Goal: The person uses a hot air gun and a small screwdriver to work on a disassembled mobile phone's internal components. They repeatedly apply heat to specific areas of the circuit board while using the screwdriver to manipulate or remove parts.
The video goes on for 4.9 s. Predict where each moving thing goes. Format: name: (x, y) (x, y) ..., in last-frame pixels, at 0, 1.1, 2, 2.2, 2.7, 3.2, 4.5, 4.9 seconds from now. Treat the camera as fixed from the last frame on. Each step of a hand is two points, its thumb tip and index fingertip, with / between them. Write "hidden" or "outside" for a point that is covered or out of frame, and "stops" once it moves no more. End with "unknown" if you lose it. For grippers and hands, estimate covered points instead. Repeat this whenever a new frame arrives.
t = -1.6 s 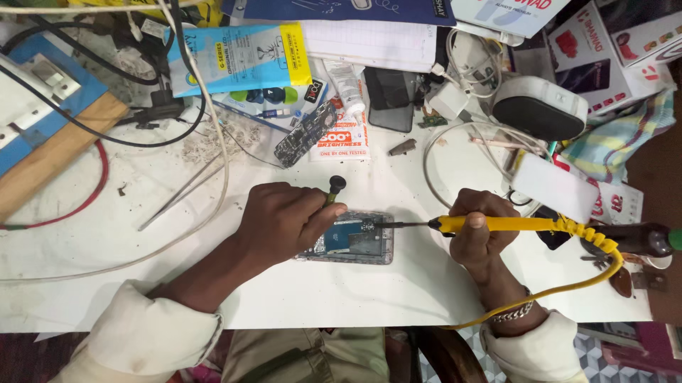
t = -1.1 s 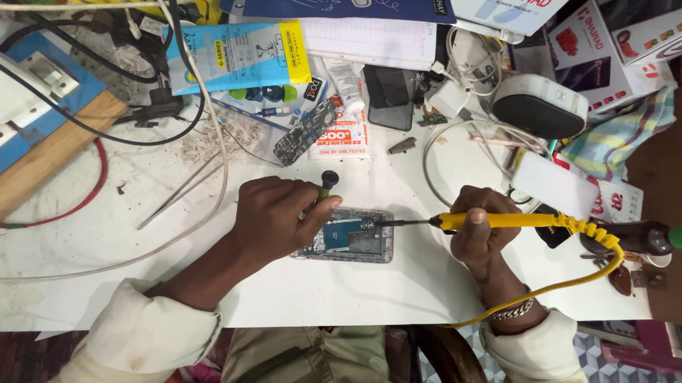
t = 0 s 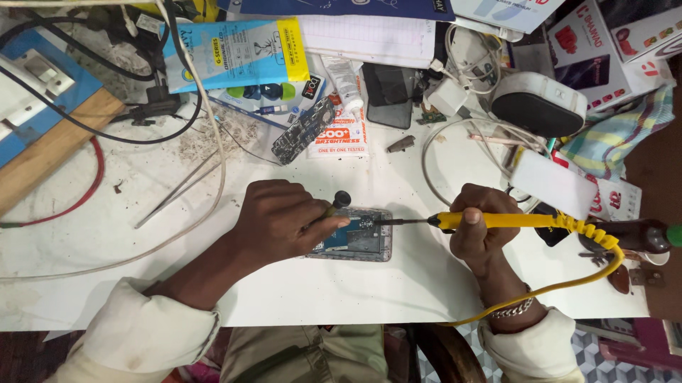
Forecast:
yellow soldering iron: (496, 220) (494, 215) (505, 199) (498, 197) (490, 201) (488, 208) (487, 214) (485, 216)
black and green screwdriver: (334, 210) (326, 200) (315, 181) (320, 184) (324, 183) (314, 175) hidden hidden
left hand: (345, 223)/(319, 220) (342, 211)/(316, 211) (330, 188)/(307, 199) (336, 194)/(315, 201) (338, 194)/(320, 197) (318, 180)/(329, 185) (332, 250)/(337, 223) (336, 255)/(343, 216)
right hand: (473, 205)/(461, 207) (470, 201)/(463, 202) (507, 190)/(474, 197) (491, 191)/(464, 195) (473, 187)/(455, 199) (462, 192)/(454, 205) (457, 194)/(455, 205) (457, 195)/(457, 206)

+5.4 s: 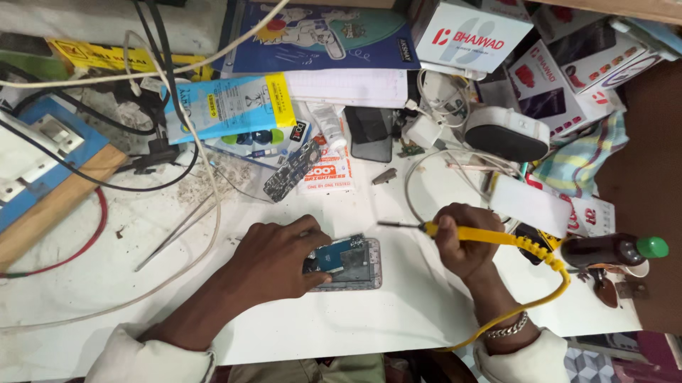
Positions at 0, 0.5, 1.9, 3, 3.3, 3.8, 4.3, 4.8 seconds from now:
yellow soldering iron: (473, 234) (490, 215) (482, 226) (477, 224) (476, 226) (480, 229) (479, 230) (472, 229)
black and green screwdriver: hidden hidden (307, 262) (269, 241) (257, 217) (280, 200) (311, 239) hidden
left hand: (324, 283)/(329, 246) (328, 275)/(325, 242) (324, 255)/(320, 245) (276, 239)/(260, 210) (271, 215)/(256, 199) (301, 211)/(261, 176) (317, 244)/(326, 223) (305, 273)/(337, 234)
right hand: (443, 211)/(441, 221) (478, 202)/(466, 216) (466, 208)/(457, 222) (455, 206)/(447, 219) (455, 209)/(445, 221) stops

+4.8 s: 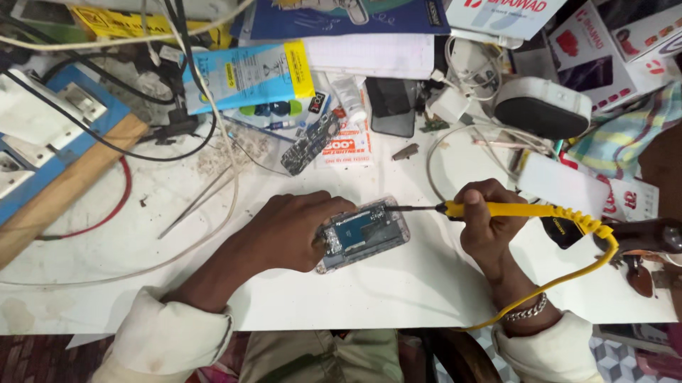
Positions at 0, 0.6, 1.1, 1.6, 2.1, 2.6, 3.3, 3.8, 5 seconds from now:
yellow soldering iron: (497, 210) (496, 209) (498, 210) (501, 209) (465, 186) (437, 136) (437, 124) (459, 143) (459, 144)
left hand: (319, 249)/(352, 210) (327, 247)/(355, 213) (318, 235)/(346, 222) (331, 250)/(337, 226) (327, 245)/(339, 221) (319, 244)/(348, 219) (316, 246)/(346, 219) (317, 247)/(345, 223) (328, 250)/(343, 222)
right hand: (474, 188)/(464, 203) (473, 186)/(464, 198) (476, 187)/(466, 201) (484, 188)/(472, 200) (451, 168)/(443, 154) (423, 114)/(423, 97) (427, 127)/(426, 102) (438, 143)/(446, 115) (421, 147)/(441, 109)

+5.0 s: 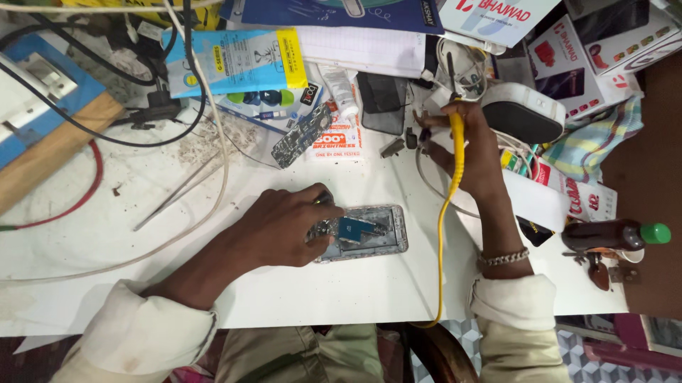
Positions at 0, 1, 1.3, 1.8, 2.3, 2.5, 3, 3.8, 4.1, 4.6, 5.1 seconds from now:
yellow soldering iron: (458, 144) (409, 194) (412, 194) (414, 196) (414, 193) (417, 197) (425, 189) (420, 171) (406, 172) (409, 170) (446, 162)
black and green screwdriver: (323, 199) (321, 200) (321, 200) (324, 201) (328, 205) (326, 207) (322, 203) (316, 198) (317, 197) (317, 196) (309, 193)
opened phone chassis: (359, 233) (366, 232) (370, 230) (371, 227) (372, 226) (371, 227) (375, 218) (367, 211) stops
blue phone circuit board: (353, 230) (351, 230) (354, 225) (357, 222) (360, 225) (360, 226) (362, 217) stops
left hand: (326, 244)/(341, 216) (329, 250)/(346, 214) (332, 251)/(346, 210) (338, 252)/(348, 209) (341, 257)/(352, 213) (339, 257)/(351, 214) (337, 243)/(345, 207) (337, 252)/(342, 197) (336, 251)/(342, 198) (335, 251)/(340, 201) (334, 244)/(338, 193)
right hand: (420, 145)/(444, 108) (394, 207)/(388, 182) (396, 211)/(389, 180) (404, 210)/(395, 184) (399, 205)/(396, 181) (400, 207)/(398, 184) (413, 202)/(410, 179) (406, 203)/(406, 147) (404, 208)/(395, 151) (399, 199)/(396, 147) (426, 157)/(430, 131)

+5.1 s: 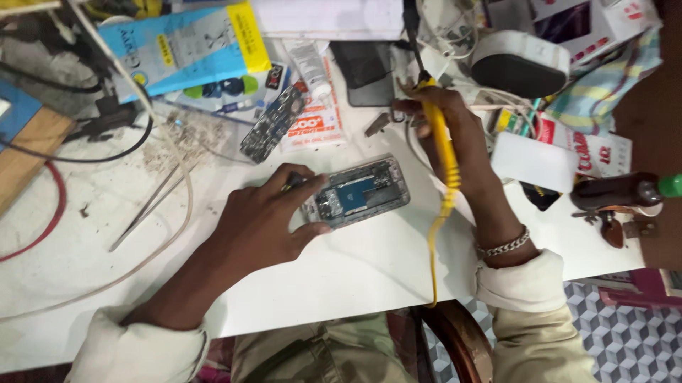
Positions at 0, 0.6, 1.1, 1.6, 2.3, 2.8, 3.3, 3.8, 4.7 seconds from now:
yellow soldering iron: (440, 133) (568, 97) (562, 96) (563, 103) (516, 119) (477, 125) (482, 121) (476, 124) (476, 126)
black and green screwdriver: (292, 183) (253, 172) (254, 159) (257, 159) (279, 177) (290, 178) (294, 180) (288, 174) (292, 180)
left hand: (324, 234)/(323, 180) (277, 177)/(227, 115) (265, 168)/(196, 103) (264, 162)/(229, 107) (279, 173)/(258, 150) (289, 175)/(273, 157) (290, 178)/(286, 159) (283, 169)/(278, 152) (292, 176)/(292, 147)
right hand: (416, 129)/(419, 99) (620, 93)/(543, 101) (612, 86)/(537, 106) (618, 91)/(548, 103) (570, 108)/(495, 131) (515, 121)/(450, 138) (517, 115)/(452, 133) (510, 118)/(449, 136) (509, 120)/(447, 137)

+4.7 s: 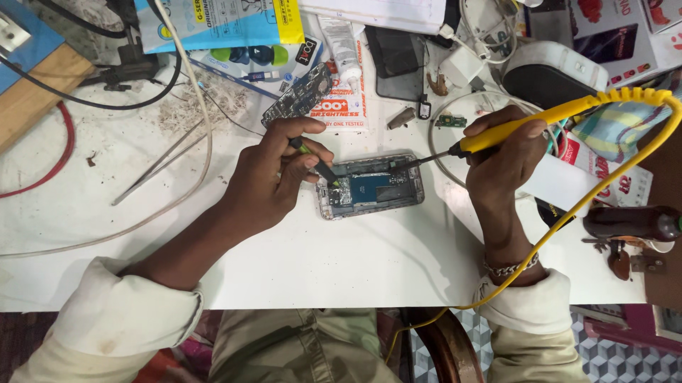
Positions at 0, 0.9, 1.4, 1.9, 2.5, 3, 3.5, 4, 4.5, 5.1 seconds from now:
yellow soldering iron: (509, 131) (517, 130) (514, 131) (520, 134) (516, 137) (521, 145) (514, 148) (507, 130) (514, 131) (516, 133)
left hand: (314, 157)/(318, 126) (317, 162)/(319, 129) (316, 160)/(317, 129) (313, 160)/(311, 129) (316, 162)/(312, 131) (316, 160)/(307, 136) (312, 159)/(309, 140) (314, 161)/(309, 148) (315, 161)/(307, 148) (310, 158)/(295, 130)
right hand: (548, 129)/(474, 139) (552, 127)/(480, 142) (554, 128)/(478, 143) (556, 129)/(494, 139) (546, 130)/(486, 140) (513, 131)/(488, 148) (510, 136)/(482, 149) (522, 116)/(476, 127) (528, 117)/(481, 133) (529, 120)/(484, 132)

